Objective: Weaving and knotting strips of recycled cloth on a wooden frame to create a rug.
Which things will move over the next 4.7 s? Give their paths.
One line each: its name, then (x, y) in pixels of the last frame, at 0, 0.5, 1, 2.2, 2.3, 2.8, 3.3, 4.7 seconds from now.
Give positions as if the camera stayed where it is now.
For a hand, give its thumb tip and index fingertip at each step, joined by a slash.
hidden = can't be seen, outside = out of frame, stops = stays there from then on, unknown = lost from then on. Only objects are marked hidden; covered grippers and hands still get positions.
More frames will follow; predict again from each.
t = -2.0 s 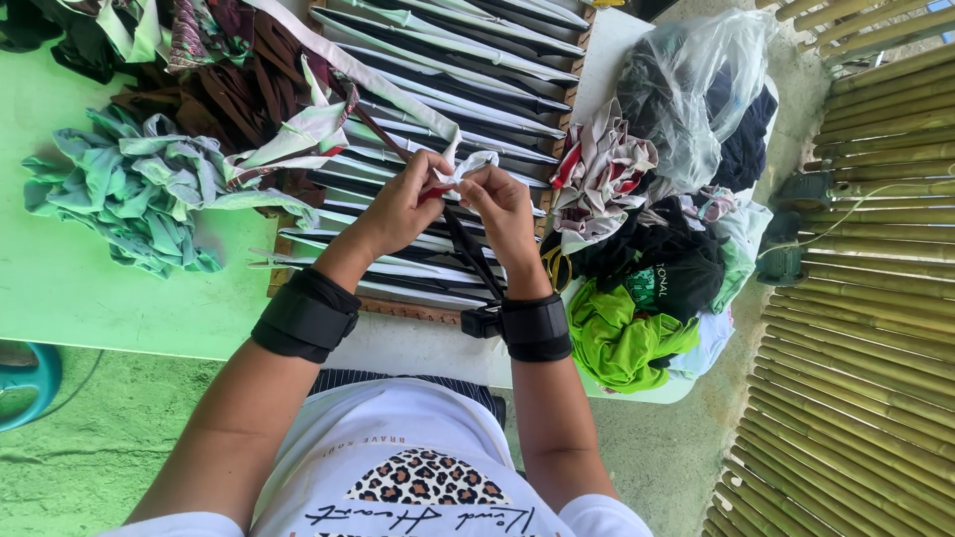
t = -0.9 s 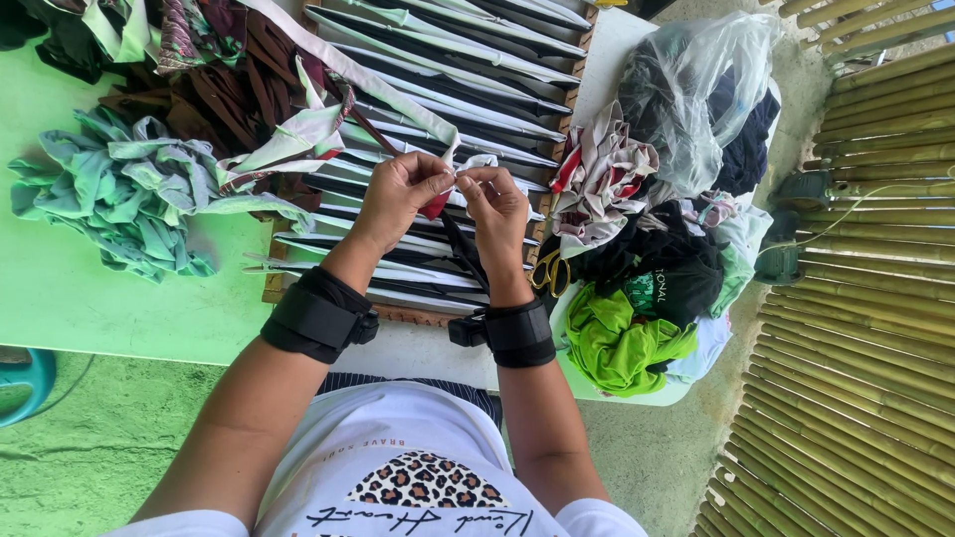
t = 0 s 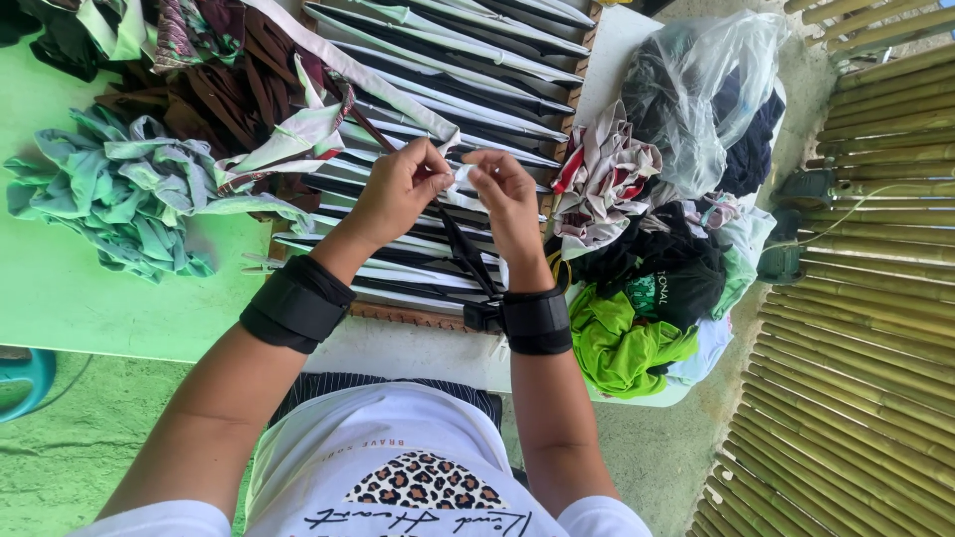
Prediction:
white cloth strip: (464, 179) (475, 180) (474, 175) stops
left hand: (455, 183)/(444, 179) (448, 170)/(448, 173) (443, 175)/(443, 175) (455, 193)/(458, 180) (454, 196)/(463, 187) (447, 191)/(445, 188) (445, 185)/(442, 182) (446, 178)/(453, 191)
right hand: (471, 172)/(466, 166) (452, 193)/(458, 177) (450, 199)/(456, 192) (463, 191)/(465, 189) (462, 194)/(464, 191) (457, 192)/(458, 185) stops

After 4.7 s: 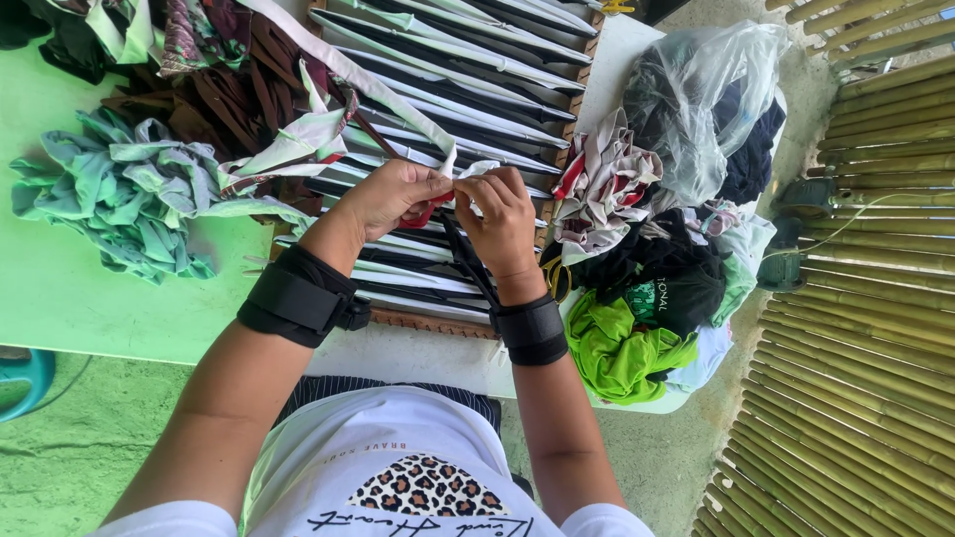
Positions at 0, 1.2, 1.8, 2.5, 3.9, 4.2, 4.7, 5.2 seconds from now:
white cloth strip: (479, 170) (483, 183) (474, 195) (483, 192) (485, 185) (483, 181) (483, 175) (481, 173)
left hand: (447, 179)/(454, 192) (457, 175)/(462, 188) (462, 180)/(454, 176) (444, 228)/(420, 223) (448, 233)/(440, 244) (443, 224)/(448, 241) (446, 227)/(446, 238) (449, 185)/(465, 188)
right hand: (459, 192)/(455, 182) (467, 187)/(473, 181) (480, 178)/(467, 180) (449, 237)/(455, 256) (455, 238)/(482, 253) (462, 223)/(467, 234) (445, 223)/(453, 219) (454, 203)/(454, 199)

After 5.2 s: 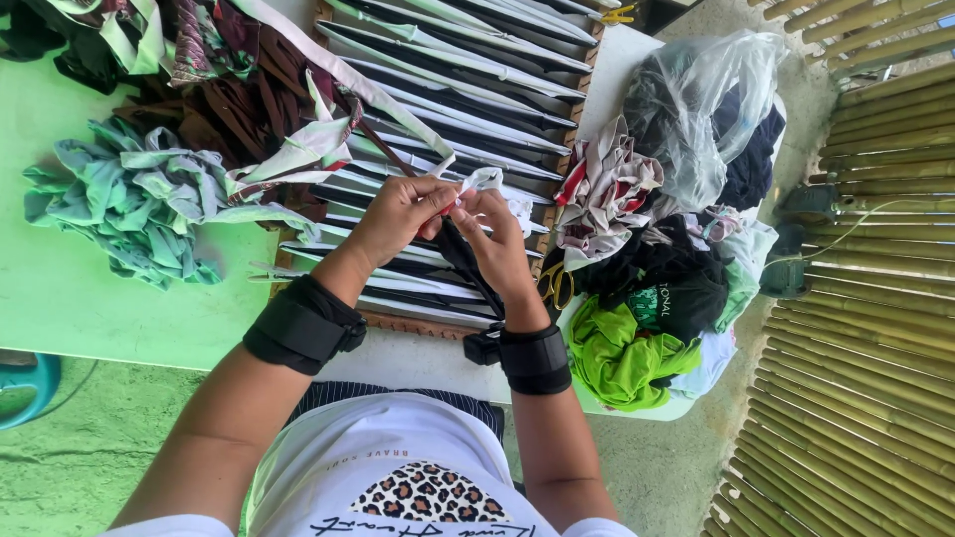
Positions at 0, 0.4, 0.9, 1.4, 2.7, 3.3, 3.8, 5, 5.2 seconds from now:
gold-handled scissors: (557, 280) (557, 280) (557, 280) (599, 290) (675, 314) (596, 231) (606, 232) (587, 201) (566, 201)
white cloth strip: (485, 182) (496, 183) (499, 197) (507, 208) (492, 210) (491, 206) (490, 203) (499, 196) (498, 195)
pale pink cloth strip with red end: (406, 118) (424, 124) (419, 121) (430, 128) (408, 121) (412, 122) (410, 114) (412, 105) (411, 106)
bundle of grey and red strips: (606, 191) (606, 191) (606, 191) (606, 191) (606, 191) (606, 191) (626, 193) (639, 191) (638, 190)
left hand: (453, 194)/(469, 197) (463, 199)/(475, 204) (470, 203)/(464, 199) (474, 204)/(475, 199) (449, 151)/(442, 150) (459, 189)/(458, 159) (458, 182)/(453, 173) (490, 152)/(481, 152) (502, 148)/(494, 149)
right hand: (458, 211)/(458, 207) (466, 210)/(459, 214) (553, 273)/(557, 267) (563, 294)/(583, 277) (616, 334)/(628, 315) (556, 246)/(572, 225) (573, 260)/(585, 239) (560, 240)/(544, 215) (529, 242)/(529, 216)

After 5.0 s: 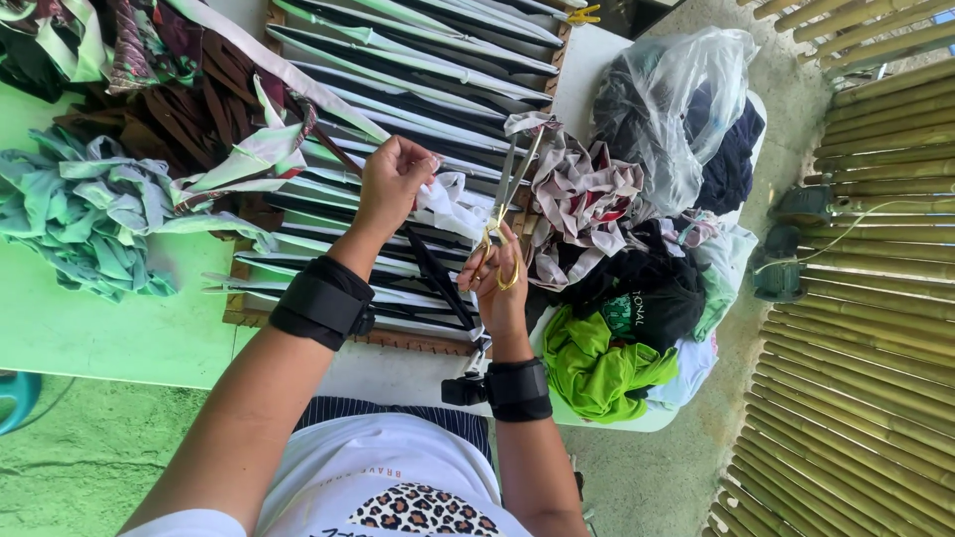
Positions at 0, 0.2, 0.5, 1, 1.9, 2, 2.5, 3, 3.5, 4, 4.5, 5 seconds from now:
gold-handled scissors: (500, 216) (482, 216) (485, 212) (516, 220) (451, 210) (451, 211) (483, 191) (457, 152) (472, 176) (444, 216) (477, 219) (571, 247)
white cloth strip: (449, 204) (448, 203) (451, 211) (453, 212) (441, 208) (441, 208) (449, 189) (446, 180) (448, 184) (462, 195) stops
left hand: (436, 159)/(428, 160) (448, 155)/(440, 156) (444, 167)/(438, 168) (431, 162)/(425, 164) (438, 167)/(435, 165) (437, 168)/(435, 165) (414, 166)/(419, 158) (421, 206)/(446, 168) (425, 186)/(426, 175) (431, 174)/(427, 166) (432, 175)/(428, 168) (420, 194)/(399, 171)
right hand: (514, 248)/(500, 221) (482, 251)/(486, 223) (472, 235)/(487, 212) (507, 239)/(531, 217) (436, 261)/(455, 218) (437, 261)/(455, 219) (460, 236)/(478, 203) (433, 199)/(463, 154) (451, 218)/(484, 180) (432, 266)/(453, 223) (456, 261)/(477, 229) (562, 263)/(585, 234)

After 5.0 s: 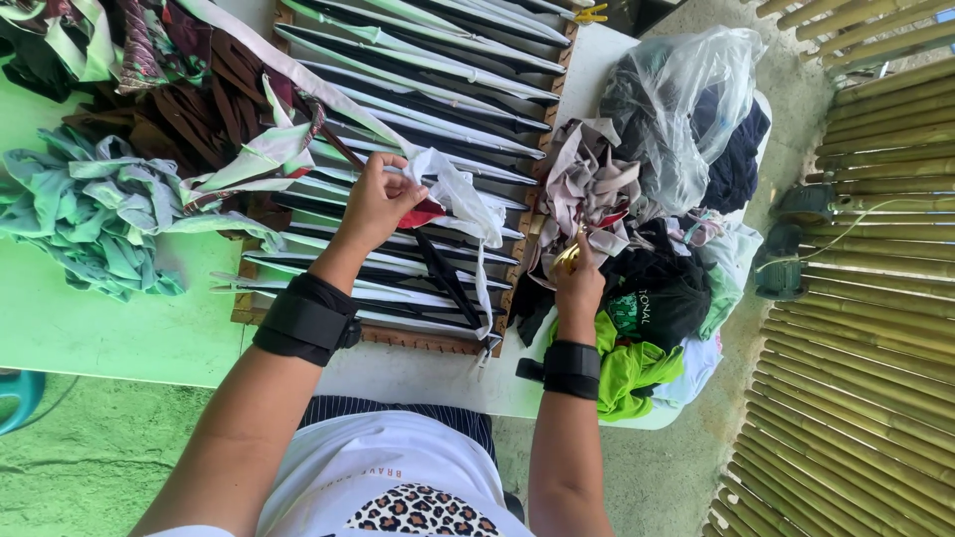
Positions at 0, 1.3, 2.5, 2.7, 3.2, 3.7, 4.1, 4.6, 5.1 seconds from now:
gold-handled scissors: (573, 245) (551, 259) stops
white cloth strip: (460, 194) (452, 202) (489, 186) (481, 174) (562, 220) (567, 230) (548, 224) (526, 157) (477, 151)
brown and black cloth strip: (431, 258) (431, 258) (471, 221) (487, 205) (464, 185) (469, 194) (458, 187) (469, 160) (500, 233)
pale pink cloth strip with red end: (358, 115) (341, 137) stops
bunch of white and maroon patterned strips: (270, 154) (247, 167) (256, 160) (256, 160) (260, 112) (109, 78) (126, 107) stops
left hand: (423, 189)/(402, 166) (331, 223)/(281, 172) (487, 170)/(521, 158) (457, 179)/(458, 176) (315, 138)/(273, 102) (132, 79)/(7, 61) (404, 211)/(410, 204) (439, 73)/(407, 28) (509, 268)/(500, 245)
right hand: (563, 261)/(586, 232) (499, 265)/(518, 255) (457, 235)/(473, 226) (490, 224)/(486, 233) (566, 242)/(558, 235) (587, 257)/(580, 250) (516, 245)/(533, 204) (547, 244)/(559, 211) (500, 189)/(506, 141)

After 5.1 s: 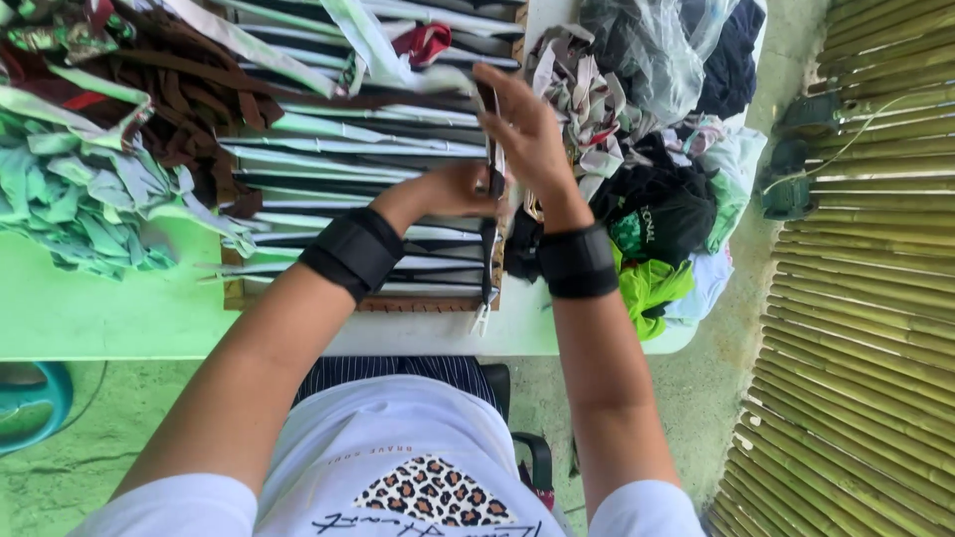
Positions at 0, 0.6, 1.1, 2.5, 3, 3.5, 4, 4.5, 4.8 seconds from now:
white cloth strip: (455, 82) (473, 128) (493, 128) (488, 79) outside outside (532, 20) outside outside
brown and black cloth strip: (491, 172) (457, 130) (386, 174) (432, 120) (449, 71) (429, 110) (363, 121) (484, 54) (484, 53)
left hand: (504, 209)/(493, 189) (474, 54)/(481, 63) (429, 103)/(418, 134) (443, 43)/(447, 20) outside (416, 22)/outside outside/(347, 28) outside outside
right hand: (484, 119)/(484, 62) (476, 146)/(484, 143) (489, 133)/(496, 121) (512, 88)/(503, 89) (502, 27)/(501, 26) outside (566, 22)/(541, 51) outside outside

